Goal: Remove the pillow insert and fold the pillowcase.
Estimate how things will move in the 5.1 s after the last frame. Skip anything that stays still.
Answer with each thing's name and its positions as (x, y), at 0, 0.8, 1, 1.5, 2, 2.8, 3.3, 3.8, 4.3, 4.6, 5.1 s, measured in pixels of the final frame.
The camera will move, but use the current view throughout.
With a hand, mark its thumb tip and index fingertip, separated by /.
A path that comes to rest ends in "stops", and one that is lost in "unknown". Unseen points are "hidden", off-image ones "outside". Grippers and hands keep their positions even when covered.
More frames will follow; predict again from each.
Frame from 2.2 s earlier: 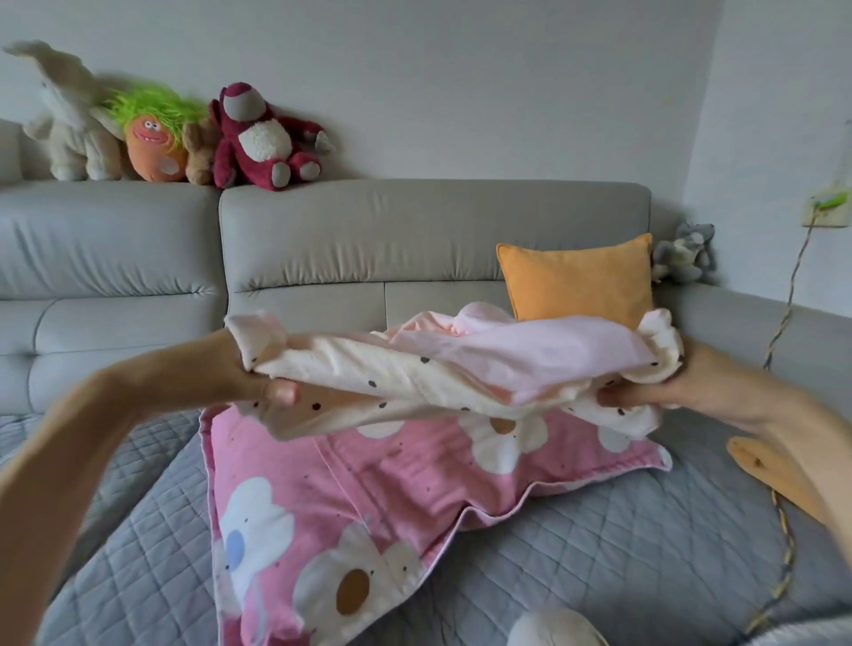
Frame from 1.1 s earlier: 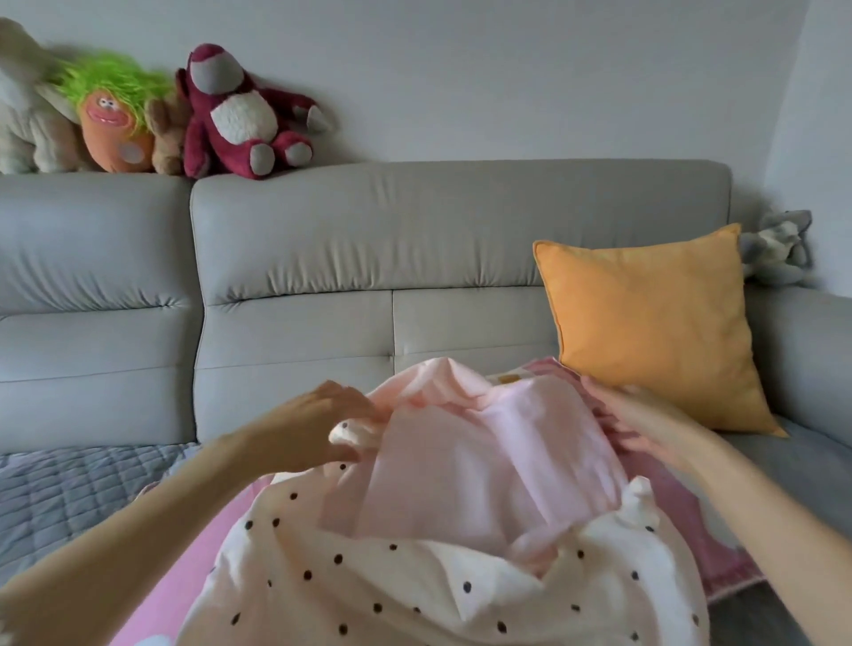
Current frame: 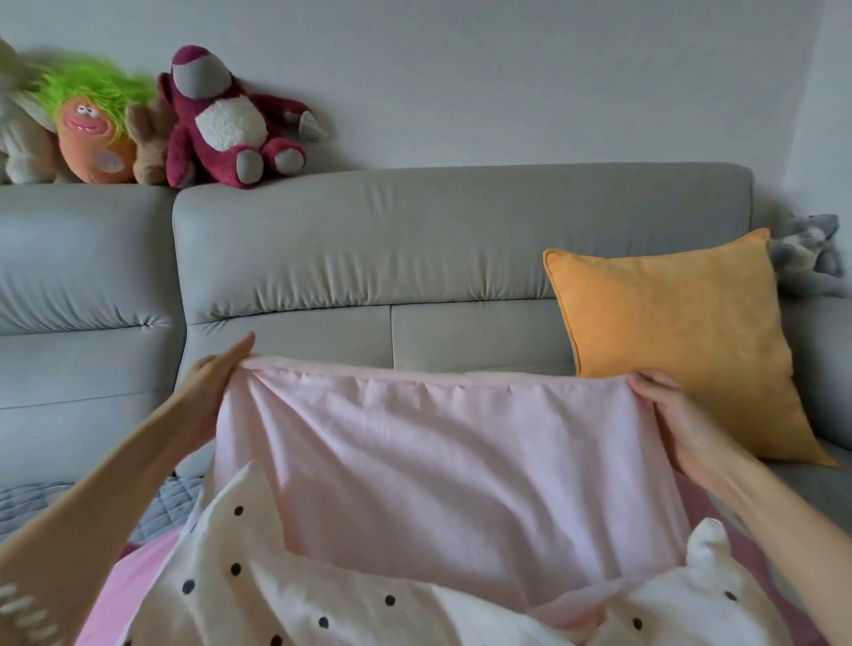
polka-dot pillowcase with pink back: (446, 533) outside outside (449, 569) (437, 529) outside outside outside (628, 639) outside (597, 642)
left hand: (269, 336)/(273, 373) (291, 485)/(268, 532) (243, 522)/(249, 540) (118, 231)/(131, 253) (273, 378)/(277, 398) outside outside outside outside outside outside
right hand: (625, 377)/(618, 381) (703, 528)/(667, 536) (715, 586)/(702, 560) (808, 302)/(765, 308) (605, 381)/(607, 386) outside outside outside outside outside (799, 633)/(787, 482)

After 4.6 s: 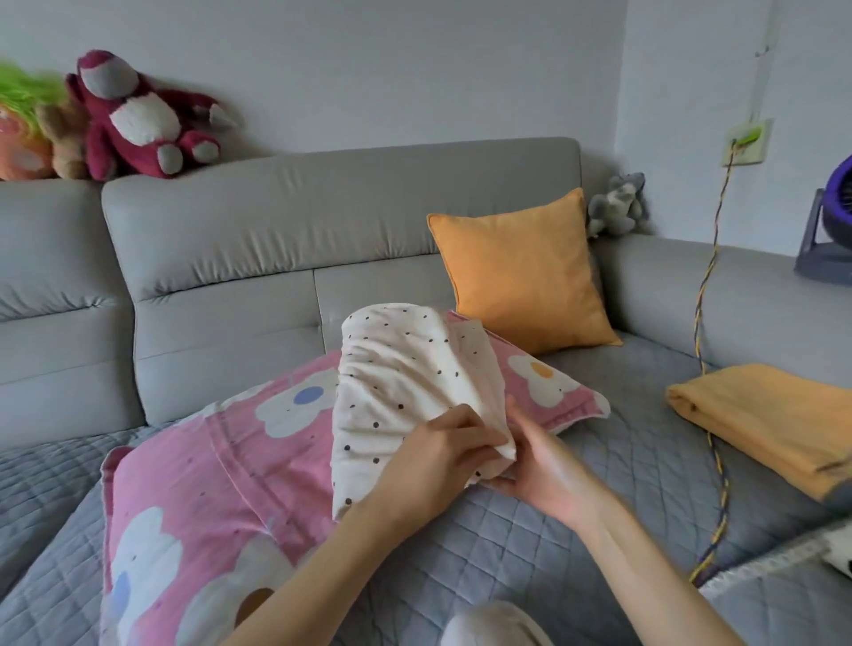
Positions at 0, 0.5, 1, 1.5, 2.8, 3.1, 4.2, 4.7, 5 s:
polka-dot pillowcase with pink back: (413, 393) (398, 391) (440, 337) (331, 202) (322, 395) (329, 416) (464, 365) (756, 335) (761, 393)
left hand: (498, 444)/(509, 438) (343, 459)/(333, 416) (278, 186)/(262, 198) (202, 174)/(228, 164) (256, 338)/(258, 326) (325, 399)/(327, 386) (456, 372)/(453, 348) (663, 427)/(657, 397) (646, 441)/(641, 415)
right hand: (503, 394)/(467, 418) (476, 369)/(489, 317) (415, 182)/(422, 177) (408, 189)/(394, 186) (361, 324)/(375, 318) (341, 403)/(340, 407) (497, 346)/(476, 318) (814, 346)/(824, 318) (812, 392)/(846, 387)

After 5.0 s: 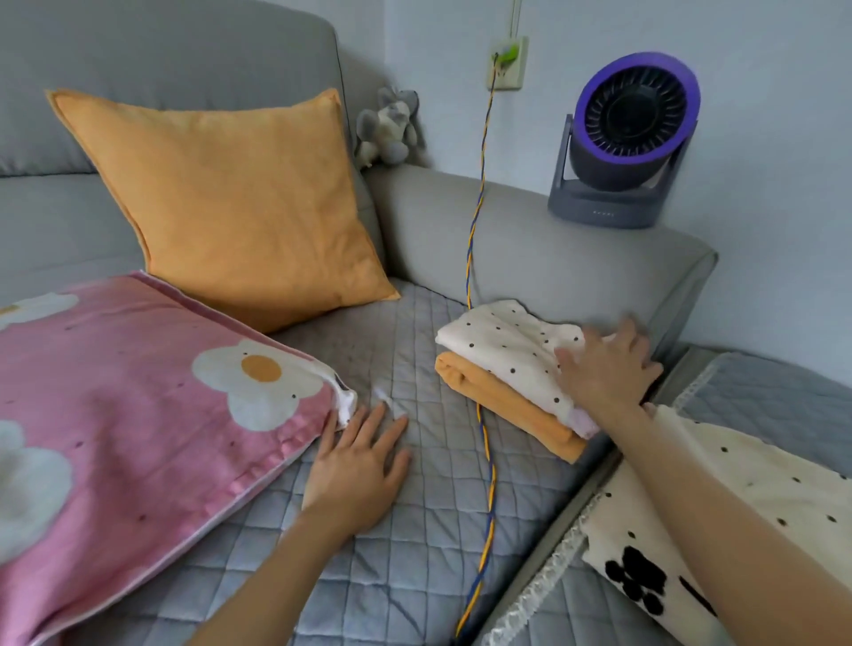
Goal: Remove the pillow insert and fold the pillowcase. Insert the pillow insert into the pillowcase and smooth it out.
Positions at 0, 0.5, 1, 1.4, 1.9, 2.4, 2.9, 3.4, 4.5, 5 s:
polka-dot pillowcase with pink back: (522, 357) (531, 358) (441, 354) stops
cream polka-dot pillowcase with paw print: (726, 519) (726, 519) (764, 554) outside hidden hidden hidden hidden hidden outside
left hand: (403, 449)/(406, 401) (394, 462)/(395, 434) (357, 585)/(366, 531) outside unknown
right hand: (563, 344)/(588, 333) (498, 413)/(508, 372) (642, 524)/(645, 486) outside outside unknown

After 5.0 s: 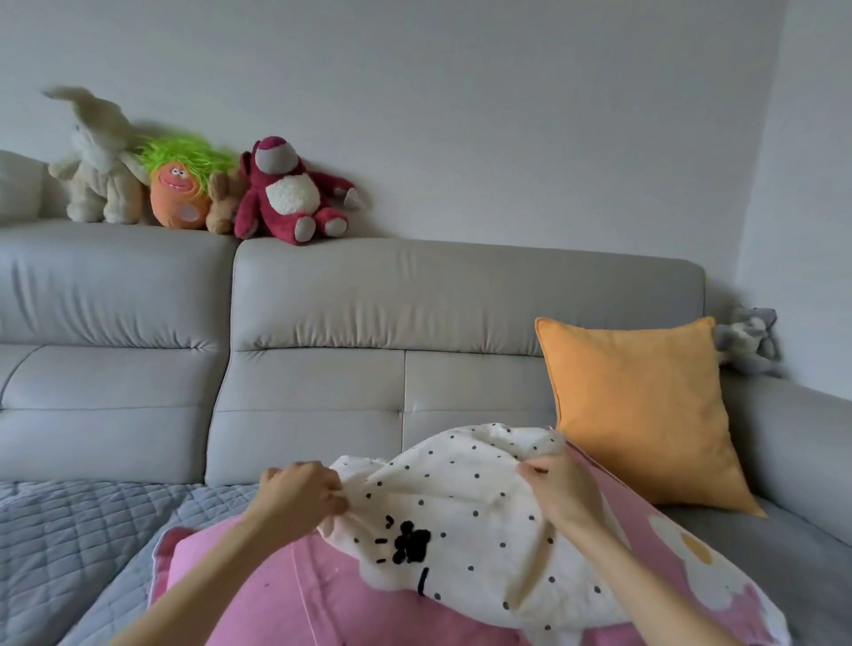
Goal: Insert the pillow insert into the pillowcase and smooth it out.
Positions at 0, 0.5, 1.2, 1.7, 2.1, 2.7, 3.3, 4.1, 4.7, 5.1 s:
cream polka-dot pillowcase with paw print: (473, 526) (443, 551) (458, 568) (457, 588) (463, 602) outside outside outside outside outside
left hand: (350, 487)/(346, 491) (319, 595)/(323, 607) (434, 541)/(430, 557) (412, 473)/(413, 469) (368, 533)/(372, 543) (371, 620)/(360, 538) outside/(342, 595) outside/(342, 571) (425, 484)/(398, 522) (361, 485)/(341, 511)
right hand: (527, 464)/(552, 481) (529, 506)/(537, 491) (511, 513)/(532, 567) (499, 487)/(504, 505) (471, 531)/(493, 583) outside/(526, 630) outside (647, 630)/(616, 591) (576, 553)/(566, 572) outside

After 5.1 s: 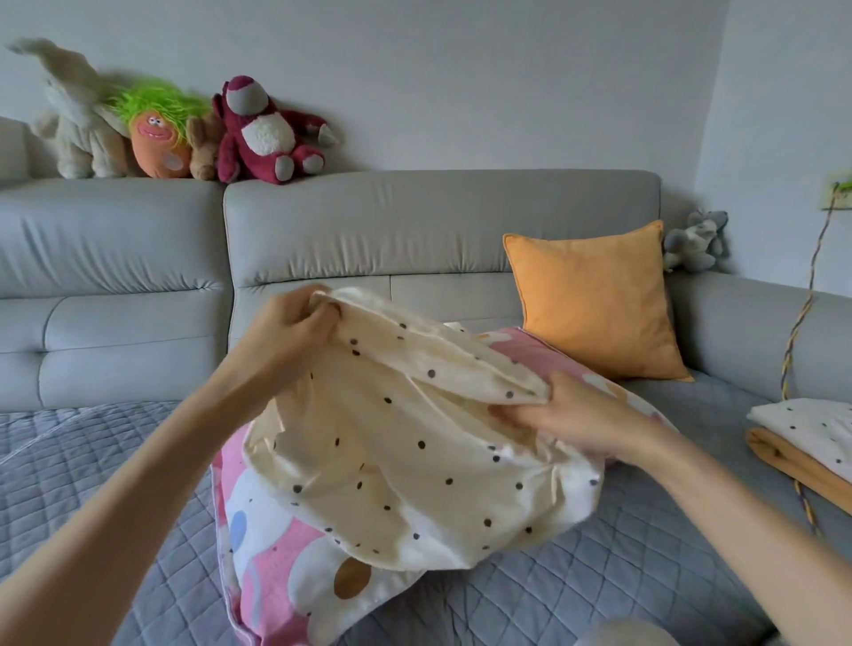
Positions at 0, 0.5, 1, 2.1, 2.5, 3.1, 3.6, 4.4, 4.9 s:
cream polka-dot pillowcase with paw print: (419, 433) (420, 491) (406, 460) (424, 512) (432, 547) (419, 505) (421, 507) (213, 418) (136, 418)
left hand: (340, 297)/(332, 326) (349, 459)/(330, 459) (316, 376)/(312, 388) (319, 452)/(339, 445) (328, 477)/(315, 482) (299, 412)/(313, 401) (331, 435)/(315, 432) (12, 339)/(14, 348) unknown
right hand: (479, 410)/(483, 414) (471, 520)/(523, 535) (528, 409)/(498, 391) (505, 461)/(482, 456) (484, 462)/(488, 443) (423, 468)/(443, 472) (511, 395)/(504, 394) (305, 376)/(313, 371) (165, 321)/(191, 342)

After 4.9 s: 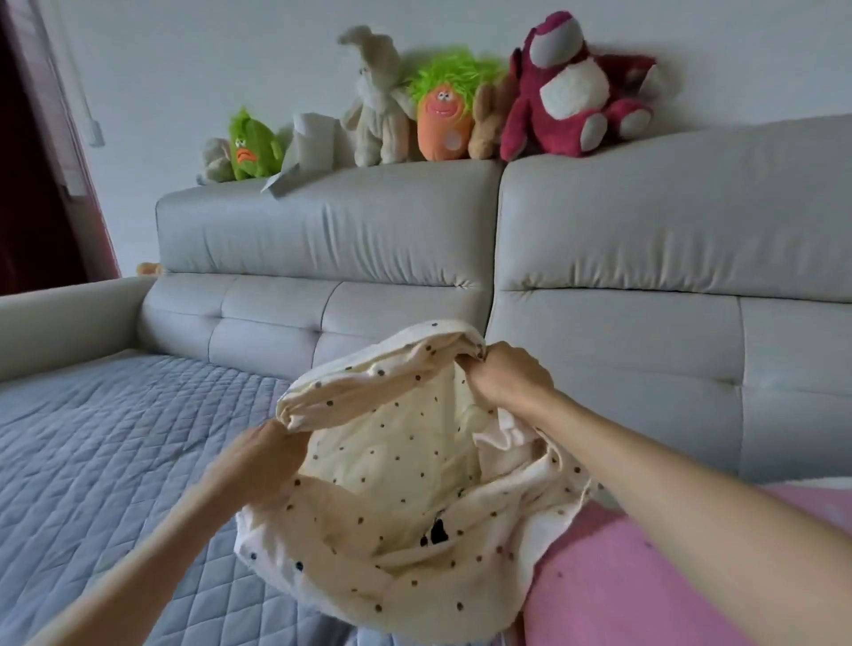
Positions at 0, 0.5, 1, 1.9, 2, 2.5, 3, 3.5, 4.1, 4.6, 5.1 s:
cream polka-dot pillowcase with paw print: (406, 480) (367, 517) (364, 532) (335, 515) (331, 513) (306, 499) (306, 499) (306, 499) (306, 499) (306, 499) (319, 484)
pink flower-print pillow: (666, 586) (666, 586) (666, 586) (599, 543) (572, 604) (594, 645) outside outside (482, 631) outside (439, 626)
right hand: (452, 342)/(474, 373) (421, 421)/(447, 420) (490, 443)/(523, 456) (635, 158)/(605, 223) (561, 273)/(503, 353) (624, 539)/(620, 517) unknown

